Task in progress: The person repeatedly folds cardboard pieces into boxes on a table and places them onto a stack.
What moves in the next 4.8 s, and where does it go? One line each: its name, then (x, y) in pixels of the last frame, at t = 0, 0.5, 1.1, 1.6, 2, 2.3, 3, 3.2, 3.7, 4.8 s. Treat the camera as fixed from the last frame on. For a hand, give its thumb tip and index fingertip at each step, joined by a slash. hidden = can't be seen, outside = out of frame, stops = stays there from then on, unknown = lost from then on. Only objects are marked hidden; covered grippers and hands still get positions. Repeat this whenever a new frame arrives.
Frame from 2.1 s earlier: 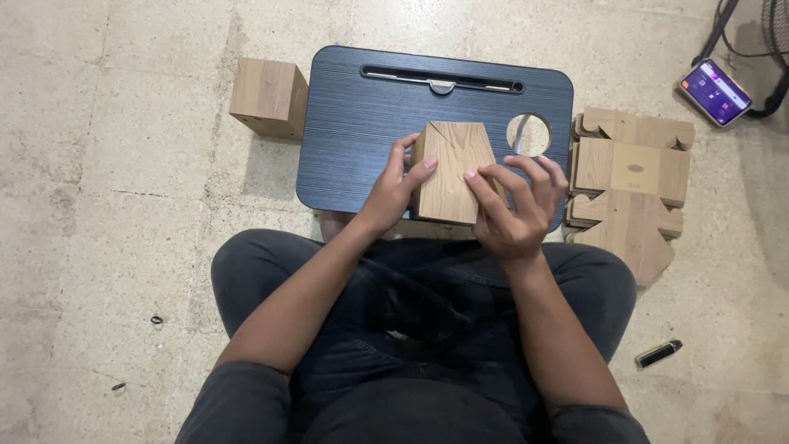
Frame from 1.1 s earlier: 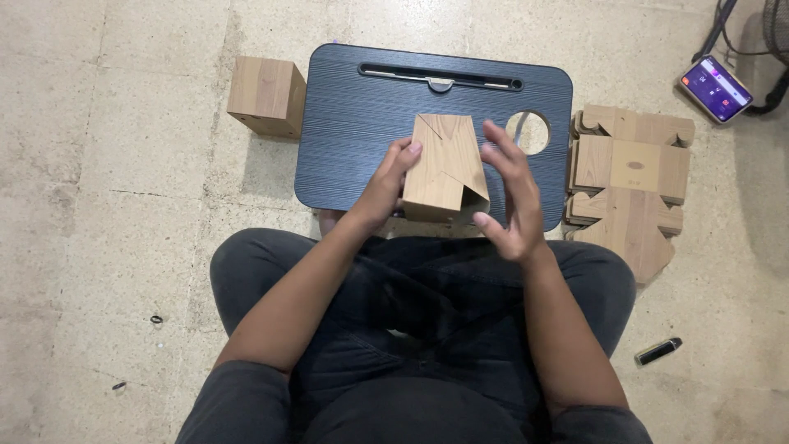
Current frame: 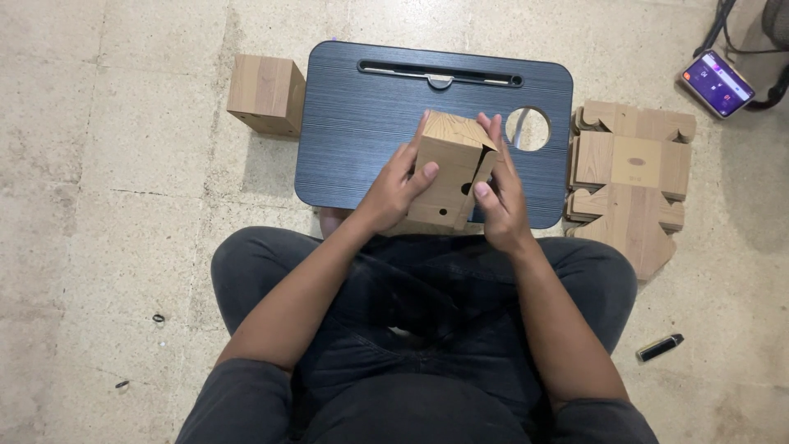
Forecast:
wood-patterned cardboard box: (449, 170) (445, 173) (449, 172) (451, 172) (448, 170) (439, 162) (458, 135) (397, 90) (230, 60) (253, 71)
left hand: (439, 164)/(428, 110) (436, 156)/(437, 116) (438, 158)/(437, 117) (431, 157)/(434, 120) (439, 165)/(433, 118) (424, 168)/(414, 108) (458, 194)/(449, 126) (406, 153)/(349, 76) (251, 94)/(176, 62) (275, 96)/(205, 69)
right hand: (479, 184)/(497, 120) (479, 187)/(493, 121) (485, 183)/(499, 123) (486, 182)/(498, 122) (498, 199)/(494, 122) (465, 205)/(479, 123) (432, 191)/(459, 128) (442, 188)/(471, 125) (440, 197)/(464, 135) (433, 206)/(450, 142)

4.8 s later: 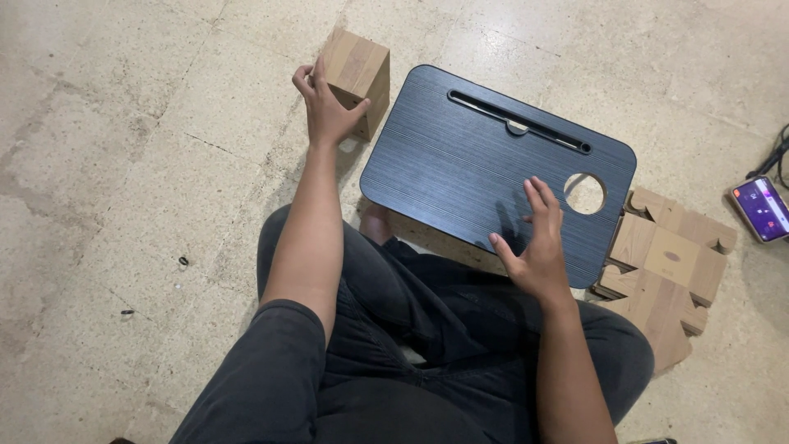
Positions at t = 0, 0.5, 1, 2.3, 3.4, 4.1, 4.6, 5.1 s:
flat die-cut cardboard box blank: (664, 271) (664, 271) (664, 271) (664, 271) (703, 271) outside (641, 166) (512, 172)
left hand: (367, 98)/(319, 57) (367, 99)/(320, 55) (366, 98)/(318, 53) (368, 87)/(320, 50) (528, 257)/(545, 230) (537, 247)/(550, 227) (570, 249)/(580, 233) (512, 229)/(518, 205)
right hand: (491, 234)/(526, 182) (490, 235)/(522, 184) (489, 235)/(520, 184) (505, 234)/(534, 187) (633, 245)/(677, 239) outside (683, 126)/(684, 127) (532, 159)/(537, 135)

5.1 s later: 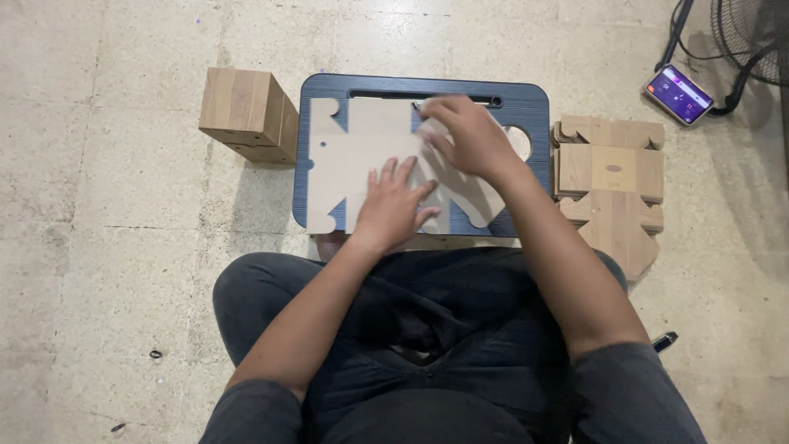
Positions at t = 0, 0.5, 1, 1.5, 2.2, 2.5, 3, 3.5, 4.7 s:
flat die-cut cardboard box blank: (404, 163) (397, 161) (397, 162) (396, 164) (395, 163) (396, 164) (394, 163) (421, 166) (419, 166)
left hand: (436, 211)/(434, 184) (441, 223)/(441, 179) (449, 219)/(445, 176) (446, 194)/(437, 180) (438, 190)/(417, 146) (438, 193)/(416, 147) (389, 184)/(398, 161) (414, 192)/(425, 163) (420, 196)/(420, 166)
right hand: (427, 138)/(422, 115) (465, 246)/(448, 184) (461, 229)/(454, 196) (458, 191)/(467, 166) (471, 191)/(506, 147) (467, 195)/(500, 152) (443, 245)/(438, 228) (458, 228)/(440, 201) (439, 200)/(460, 141)

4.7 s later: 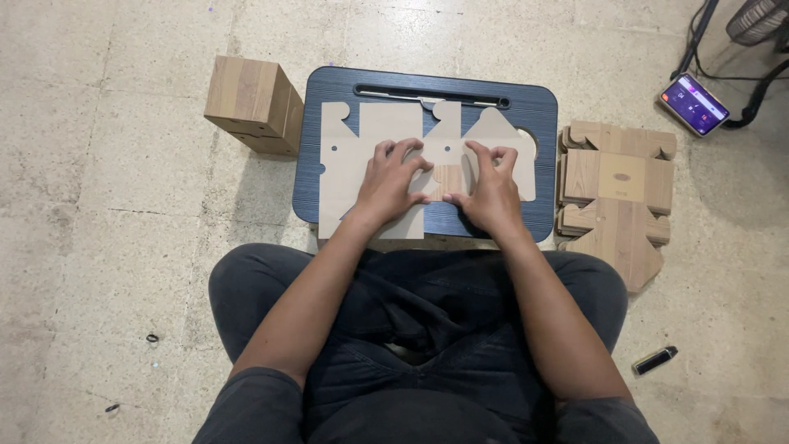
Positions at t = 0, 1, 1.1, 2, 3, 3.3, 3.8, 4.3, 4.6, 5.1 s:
flat die-cut cardboard box blank: (428, 168) (470, 185) (475, 184) (473, 182) (469, 180) (472, 181) (469, 180) (468, 179) (468, 179) (472, 192)
left hand: (427, 199)/(428, 168) (427, 220)/(444, 191) (431, 211)/(445, 186) (412, 203)/(420, 155) (377, 175)/(396, 156) (382, 181)/(397, 167) (382, 214)/(390, 163) (379, 209)/(388, 159) (377, 209)/(390, 158) (390, 167)/(395, 154)
right hand: (446, 203)/(470, 145) (453, 268)/(435, 211) (453, 259)/(439, 210) (456, 212)/(474, 159) (403, 256)/(389, 228) (395, 235)/(392, 205) (387, 213)/(402, 178) (386, 217)/(402, 172) (392, 212)/(401, 169) (439, 227)/(438, 219)

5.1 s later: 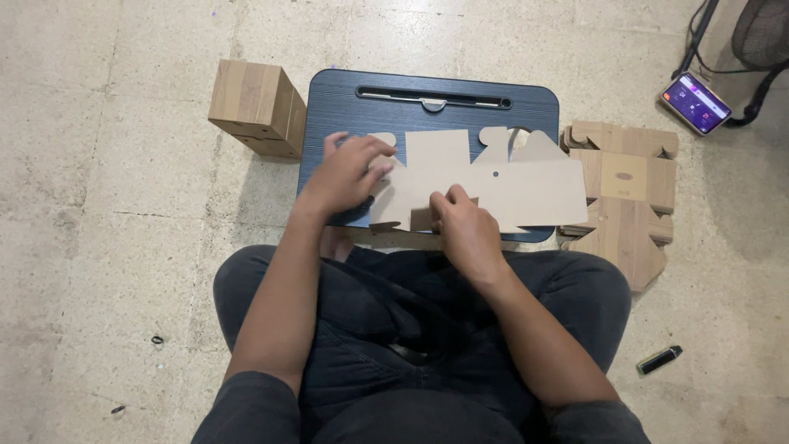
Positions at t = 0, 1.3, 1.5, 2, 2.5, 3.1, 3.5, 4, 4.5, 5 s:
flat die-cut cardboard box blank: (473, 191) (379, 181) (379, 178) (381, 170) (382, 168) (382, 167) (383, 169) (390, 171) (405, 173) (406, 173)
left hand: (391, 166)/(396, 154) (429, 196)/(410, 163) (442, 210)/(443, 175) (450, 229)/(454, 191) (450, 231)/(452, 204) (451, 230)/(449, 206) (447, 224)/(452, 204) (404, 197)/(411, 173) (427, 201)/(416, 159) (417, 204)/(413, 149)
right hand: (440, 226)/(440, 218) (471, 256)/(447, 186) (478, 244)/(448, 193) (479, 210)/(468, 198) (468, 204)/(493, 151) (472, 207)/(504, 153) (469, 242)/(471, 222) (451, 247)/(440, 198) (447, 205)/(467, 168) (454, 213)/(475, 158)

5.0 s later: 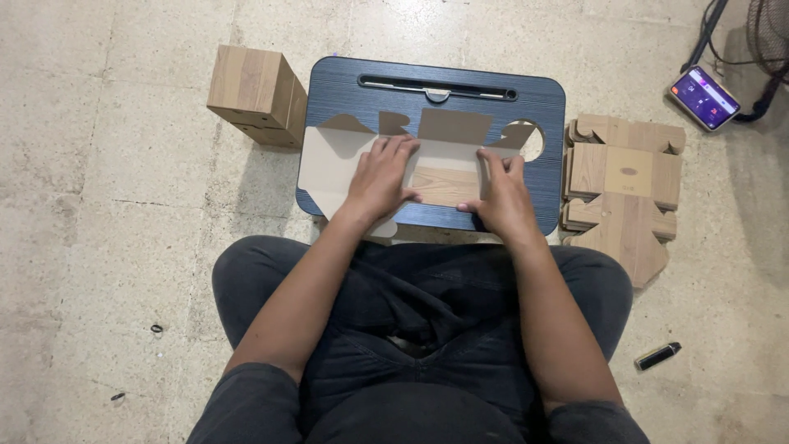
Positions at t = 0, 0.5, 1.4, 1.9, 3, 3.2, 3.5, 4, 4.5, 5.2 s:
flat die-cut cardboard box blank: (411, 168) (410, 168) (451, 168) (450, 167) (451, 166) (447, 164) stops
left hand: (420, 199)/(418, 143) (424, 203)/(416, 145) (413, 197)/(430, 169) (410, 192)/(420, 148) (410, 192)/(418, 146) (397, 185)/(410, 153) (356, 180)/(365, 156) (359, 195)/(365, 149) (353, 197)/(364, 146) (338, 184)/(359, 147)
right hand: (459, 210)/(481, 153) (450, 209)/(476, 147) (447, 245)/(431, 192) (425, 202)/(447, 158) (442, 203)/(457, 192) (422, 226)/(434, 228) (390, 233)/(375, 194) (383, 194)/(391, 172) (387, 195)/(396, 151) (399, 201)/(392, 162)

